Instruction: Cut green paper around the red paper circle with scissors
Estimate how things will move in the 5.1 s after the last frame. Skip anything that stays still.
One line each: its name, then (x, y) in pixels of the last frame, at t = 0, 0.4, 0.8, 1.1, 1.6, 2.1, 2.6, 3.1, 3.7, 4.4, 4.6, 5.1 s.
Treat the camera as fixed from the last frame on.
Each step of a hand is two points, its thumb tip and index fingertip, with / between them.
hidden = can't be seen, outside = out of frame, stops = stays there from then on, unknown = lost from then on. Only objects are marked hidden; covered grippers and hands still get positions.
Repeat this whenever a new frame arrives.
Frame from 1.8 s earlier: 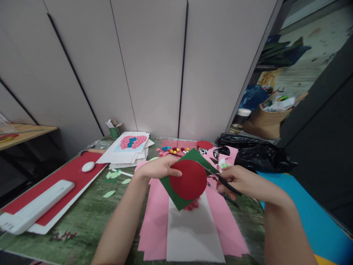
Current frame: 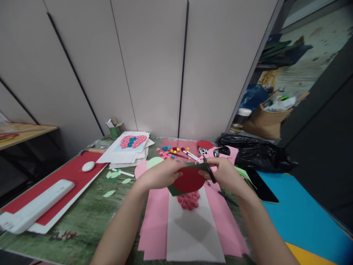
red paper circle: (189, 180) (199, 157) (198, 157) (189, 150) (182, 144) (186, 151) (186, 151) (185, 151) (186, 156) (185, 157) stops
green paper sheet: (193, 166) (200, 141) (199, 140) (190, 134) (188, 125) (191, 132) (190, 132) (190, 132) (190, 137) (190, 138) stops
black-handled scissors: (210, 171) (237, 153) (237, 154) (252, 151) (222, 167) (217, 167) stops
left hand: (180, 173)/(188, 177) (174, 143)/(170, 127) (191, 156)/(188, 149) (181, 149)/(179, 143) (174, 144)/(172, 133) (178, 148)/(177, 140) (178, 149)/(177, 141) (178, 149)/(176, 140) (180, 152)/(177, 144) (178, 152)/(177, 147) (179, 153)/(177, 147) (180, 154)/(178, 149)
right hand: (200, 173)/(198, 171) (213, 157)/(213, 152) (213, 157)/(214, 150) (233, 147)/(230, 145) (213, 173)/(215, 183) (208, 172)/(213, 187) (207, 172)/(216, 188) (206, 173)/(217, 188) (211, 176)/(214, 187) (209, 176)/(219, 187) stops

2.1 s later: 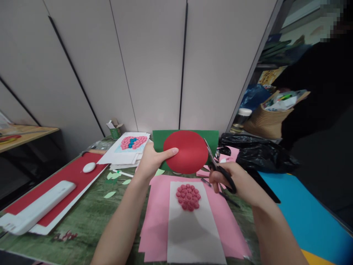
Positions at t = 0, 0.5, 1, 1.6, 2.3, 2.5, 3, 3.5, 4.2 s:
red paper circle: (186, 152) (185, 152) (184, 152) (186, 157) (185, 157) (185, 158) (185, 160) (186, 163) (184, 165)
green paper sheet: (190, 133) (190, 133) (189, 133) (190, 138) (189, 139) (189, 139) (189, 141) (191, 145) (189, 145)
left hand: (178, 150)/(177, 141) (177, 150)/(177, 142) (177, 150)/(176, 141) (179, 153)/(176, 145) (178, 153)/(176, 148) (178, 154)/(177, 148) (179, 155)/(178, 150) (180, 158)/(180, 152) (178, 158)/(179, 153)
right hand: (208, 173)/(213, 188) (207, 173)/(216, 189) (206, 174)/(217, 189) (211, 177)/(214, 188) (209, 177)/(219, 188) stops

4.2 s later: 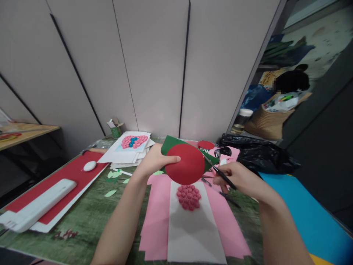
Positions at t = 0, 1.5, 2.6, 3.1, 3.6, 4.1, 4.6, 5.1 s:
red paper circle: (185, 164) (186, 170) (187, 176) (188, 179) (187, 181) (186, 178) (193, 190) (197, 179)
green paper sheet: (190, 145) (186, 151) (184, 153) (184, 155) (184, 156) (182, 155) (191, 167) (197, 158)
black-handled scissors: (218, 171) (219, 176) (219, 178) (218, 178) (218, 178) (216, 176) (214, 173) (219, 167)
left hand: (180, 158)/(180, 153) (181, 165)/(179, 162) (183, 170)/(180, 168) (184, 172)/(185, 167) (183, 174)/(185, 169) (182, 173)/(179, 171) (190, 185)/(183, 182) (192, 169)/(192, 158)
right hand: (212, 179)/(222, 188) (213, 181)/(222, 191) (214, 186)/(221, 193) (214, 186)/(219, 193) (215, 188)/(224, 196) unknown

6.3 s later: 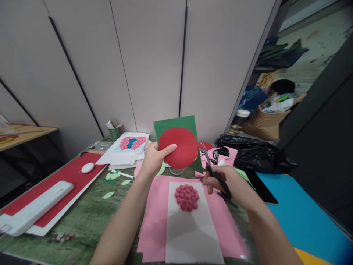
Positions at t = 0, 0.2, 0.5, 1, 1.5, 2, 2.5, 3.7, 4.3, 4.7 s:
red paper circle: (178, 147) (179, 148) (183, 152) (182, 151) (183, 152) (186, 157) (186, 157) (184, 156) (182, 154) (188, 155)
green paper sheet: (180, 124) (180, 124) (184, 128) (182, 126) (184, 127) (189, 131) (189, 131) (189, 131) (186, 129) (190, 133)
black-handled scissors: (212, 171) (212, 170) (215, 170) (217, 172) (217, 172) (216, 169) (216, 169) (215, 169) (231, 172) (231, 158)
left hand: (175, 146)/(176, 143) (175, 146)/(176, 143) (180, 150)/(179, 150) (178, 149)/(179, 147) (180, 150)/(179, 149) (184, 154)/(181, 158) (184, 154)/(182, 156) (183, 154)/(179, 155) (181, 151)/(179, 152) (187, 154)/(183, 158)
right hand: (204, 179)/(209, 189) (204, 178)/(207, 190) (205, 175)/(213, 191) (208, 180)/(217, 196) (207, 180)/(211, 191) (206, 176)/(212, 189) (208, 176)/(215, 190) (206, 178)/(216, 189) (222, 180)/(228, 190) (211, 159)/(212, 164)

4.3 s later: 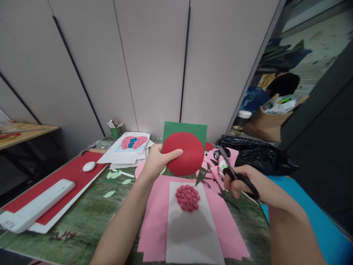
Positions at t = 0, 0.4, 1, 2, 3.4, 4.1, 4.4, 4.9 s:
red paper circle: (183, 154) (189, 156) (191, 156) (192, 157) (193, 156) stops
green paper sheet: (188, 130) (191, 133) (193, 133) (194, 133) (200, 136) stops
black-handled scissors: (232, 173) (232, 159) (228, 161) (228, 161) (231, 161) (232, 162) (234, 162) (233, 159)
left hand: (182, 152)/(180, 152) (188, 154)/(184, 158) (190, 154)/(187, 159) (190, 155)/(187, 160) (191, 154)/(189, 156) (191, 154)/(191, 155) (192, 153)/(194, 153) (188, 149)/(194, 150)
right hand: (223, 181)/(229, 191) (212, 160)/(213, 165) (210, 161)/(210, 165) (209, 161)/(211, 165) (211, 160)/(211, 162) (211, 159)/(211, 164) (214, 159)/(215, 164) (214, 158)/(215, 163)

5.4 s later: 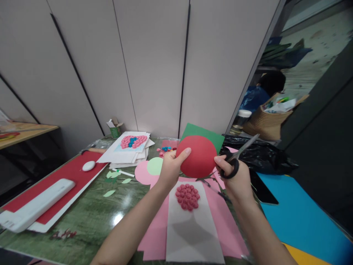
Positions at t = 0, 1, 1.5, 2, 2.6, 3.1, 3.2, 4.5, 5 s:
red paper circle: (196, 156) (191, 150) (182, 143) (184, 146) (188, 149) (188, 149) (188, 149) (186, 148) (189, 151)
green paper sheet: (201, 134) (201, 131) (191, 123) (194, 125) (201, 128) (201, 128) (200, 128) (200, 127) (203, 131)
black-handled scissors: (233, 158) (232, 163) (211, 174) (212, 172) (216, 170) stops
left hand: (190, 149)/(194, 154) (188, 150)/(189, 146) (179, 144)/(177, 138) (182, 146)/(182, 141) (186, 150)/(186, 149) (187, 150)/(185, 148) (186, 150)/(185, 148) (185, 148)/(184, 147) (188, 152)/(186, 149)
right hand: (215, 158)/(215, 162) (213, 160)/(212, 166) (198, 178)/(205, 189) (198, 174)/(204, 187) (201, 172)/(206, 184) (202, 174)/(210, 186) (202, 173)/(211, 186) (205, 174)/(215, 188) (205, 171)/(208, 183)

